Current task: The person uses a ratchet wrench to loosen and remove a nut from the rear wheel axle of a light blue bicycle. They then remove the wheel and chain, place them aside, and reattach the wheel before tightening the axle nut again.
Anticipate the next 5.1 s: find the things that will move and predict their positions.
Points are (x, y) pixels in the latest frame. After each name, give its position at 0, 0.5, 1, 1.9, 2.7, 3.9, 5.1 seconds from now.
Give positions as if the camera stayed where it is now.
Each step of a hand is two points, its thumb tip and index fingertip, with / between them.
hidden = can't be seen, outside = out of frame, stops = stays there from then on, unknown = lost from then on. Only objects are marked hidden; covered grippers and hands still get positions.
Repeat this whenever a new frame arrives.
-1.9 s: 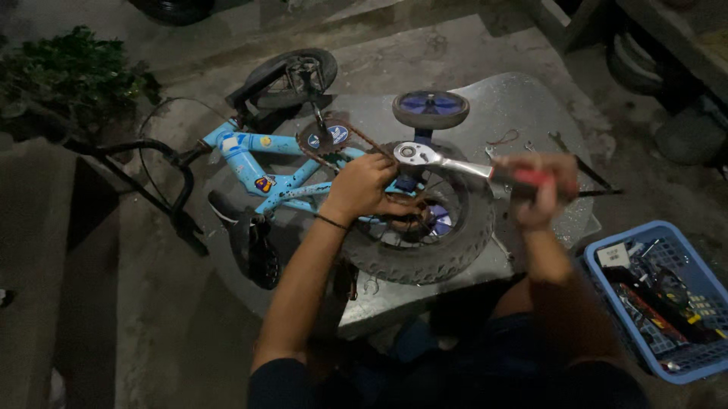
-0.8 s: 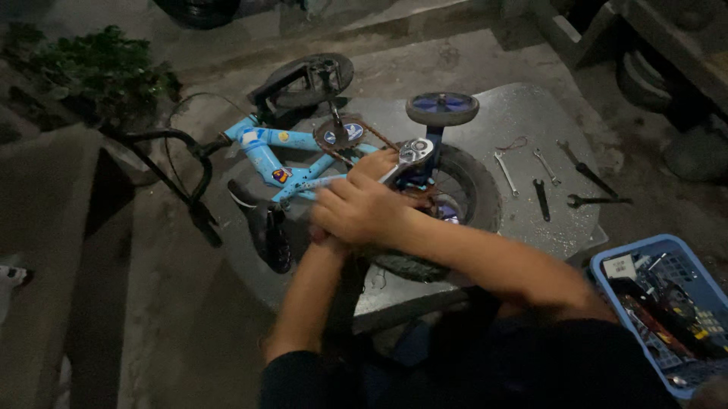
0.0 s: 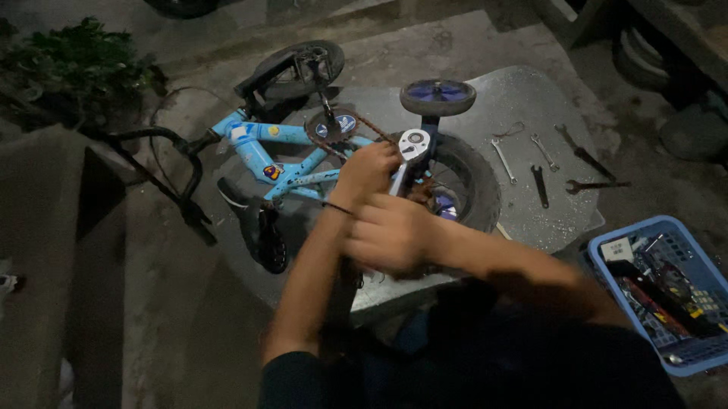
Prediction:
ratchet wrench with red and black handle: (397, 187) (470, 124) (480, 141) (356, 151) (455, 117) (357, 158) (487, 156)
left hand: (405, 180)/(406, 161) (423, 202)/(405, 168) (421, 201)/(404, 166) (403, 190)/(399, 167) (422, 200)/(404, 168) (401, 192)/(396, 169) (421, 197)/(405, 161)
right hand: (367, 257)/(359, 245) (526, 107)/(511, 105) (539, 141)/(540, 130) (285, 162)/(292, 158) (508, 75)/(486, 94) (284, 181)/(287, 177) (530, 161)/(544, 157)

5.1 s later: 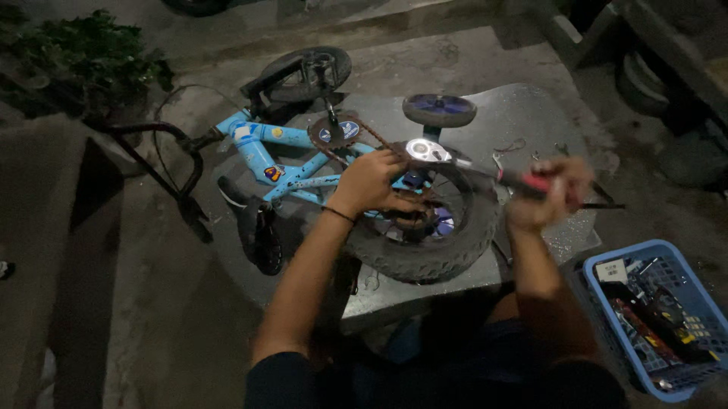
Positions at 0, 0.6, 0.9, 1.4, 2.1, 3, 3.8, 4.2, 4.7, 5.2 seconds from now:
ratchet wrench with red and black handle: (487, 172) (354, 166) (362, 144) (449, 204) (453, 136) (395, 197) (493, 156) (551, 127) (513, 249) (479, 269)
light blue child's bicycle: (293, 176) (286, 175) (290, 180) (292, 180) (294, 183) (296, 185) (303, 187) (299, 190) (302, 186) (311, 176)
left hand: (420, 207)/(406, 171) (405, 191)/(401, 172) (403, 189)/(396, 176) (413, 210)/(405, 173) (418, 213)/(406, 175) (408, 199)/(401, 177) (425, 201)/(414, 172) (419, 199)/(416, 177) (418, 179)/(420, 169) (415, 174)/(403, 168)
right hand: (529, 179)/(542, 176) (283, 176)/(284, 170) (299, 130)/(301, 123) (446, 266)/(455, 241) (498, 108)/(500, 110) (355, 242)/(355, 231) (446, 176)/(457, 132) (498, 115)/(505, 80) (504, 231)/(503, 238) (467, 233)/(478, 229)

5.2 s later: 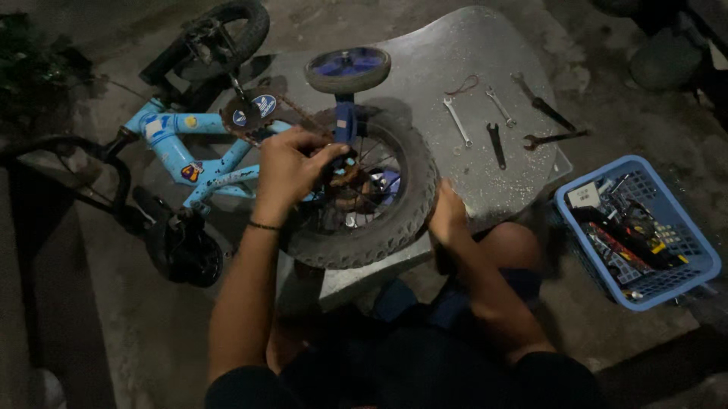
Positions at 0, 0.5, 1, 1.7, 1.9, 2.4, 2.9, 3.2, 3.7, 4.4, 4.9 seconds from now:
light blue child's bicycle: (218, 172) (213, 169) (212, 171) (198, 181) (198, 186) (191, 186) (196, 181) (193, 185) (193, 179) stops
blue training wheel with bracket: (347, 70) (351, 70) (351, 71) (351, 77) (352, 81) (346, 79) (361, 67) (382, 70) (389, 76) (373, 69) (367, 68)
small metal axle nut: hidden (459, 159) (459, 157) (436, 139) (387, 131) (404, 103) hidden hidden hidden hidden hidden
left hand: (343, 150)/(329, 144) (340, 149)/(329, 143) (336, 147)/(334, 129) (337, 153)/(335, 143) (336, 161)/(331, 150) (334, 153)/(321, 149) (345, 142)/(329, 140) (343, 149)/(331, 141) (331, 149)/(334, 136) (336, 154)/(332, 134) (336, 151)/(330, 130)
right hand: (426, 197)/(438, 191) (457, 161)/(460, 153) (458, 158)/(466, 153) (439, 143)/(446, 129) (393, 136)/(388, 123) (412, 101)/(399, 98) (358, 104)/(367, 105) (365, 115)/(370, 103) (367, 119)/(370, 106) (357, 122)/(357, 108) (353, 120)/(352, 105)

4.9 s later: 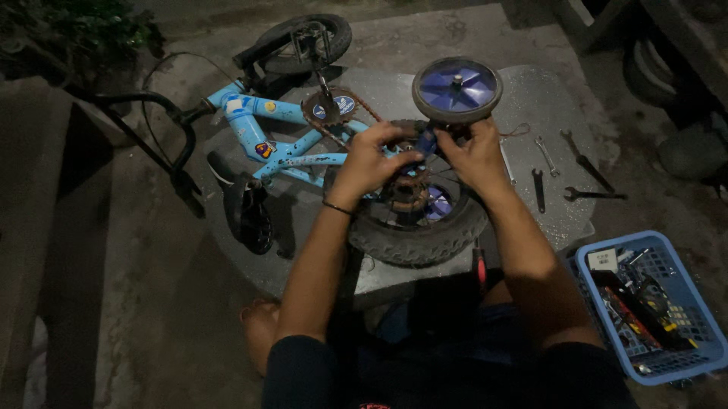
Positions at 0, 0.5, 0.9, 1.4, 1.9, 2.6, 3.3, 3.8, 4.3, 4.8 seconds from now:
light blue child's bicycle: (284, 155) (282, 154) (284, 157) (280, 162) (302, 162) (290, 153) (273, 156) (286, 147) (291, 140) (273, 158)
blue training wheel with bracket: (457, 89) (455, 89) (457, 92) (451, 96) (451, 98) (432, 92) (448, 92) (447, 89) (436, 97) (444, 97)
left hand: (416, 156)/(413, 136) (420, 152)/(412, 144) (416, 165)/(413, 152) (410, 161)/(406, 150) (401, 163)/(395, 153) (392, 176)/(384, 166) (401, 182)/(383, 175) (400, 181)/(376, 167) (392, 180)/(367, 175) (400, 185)/(374, 181)
right hand: (439, 131)/(441, 118) (435, 131)/(441, 118) (437, 132)/(441, 118) (432, 135)/(438, 120) (536, 155)/(533, 138) (445, 177)/(439, 155) (410, 165)/(402, 139) (499, 118)/(498, 111) (452, 103)/(461, 97) (503, 135)/(516, 129)

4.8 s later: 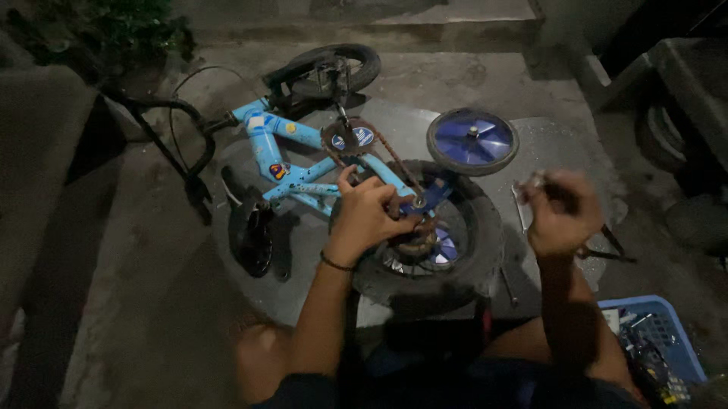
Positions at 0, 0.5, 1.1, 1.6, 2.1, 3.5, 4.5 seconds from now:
small metal axle nut: (536, 182) (419, 201) (417, 199) hidden hidden (419, 196) (418, 200)
right hand: (526, 184)/(540, 180) (433, 203)/(424, 190) (426, 202)/(416, 188) (414, 202)/(422, 191) (411, 203)/(429, 186) (420, 206)/(432, 188) (445, 212)/(436, 209)

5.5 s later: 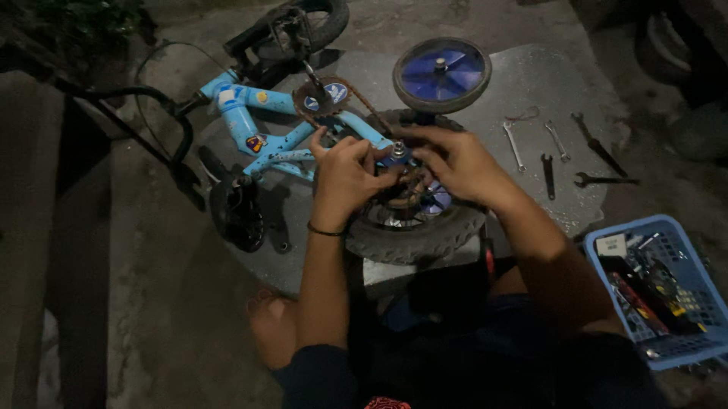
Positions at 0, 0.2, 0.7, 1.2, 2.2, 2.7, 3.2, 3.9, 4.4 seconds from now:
left hand: (398, 171)/(368, 174) (399, 171)/(371, 170) (399, 168)/(369, 171) (399, 169)/(371, 172) (398, 171)/(369, 173) (399, 171)/(370, 173) (399, 172)/(371, 172) (397, 170)/(365, 175) (396, 167)/(378, 143)
right hand: (420, 158)/(406, 137) (400, 148)/(407, 129) (404, 149)/(412, 126) (400, 153)/(392, 127) (403, 145)/(399, 132) (406, 154)/(393, 135) (403, 154)/(391, 131) (433, 135)/(436, 123) (425, 136)/(425, 127)

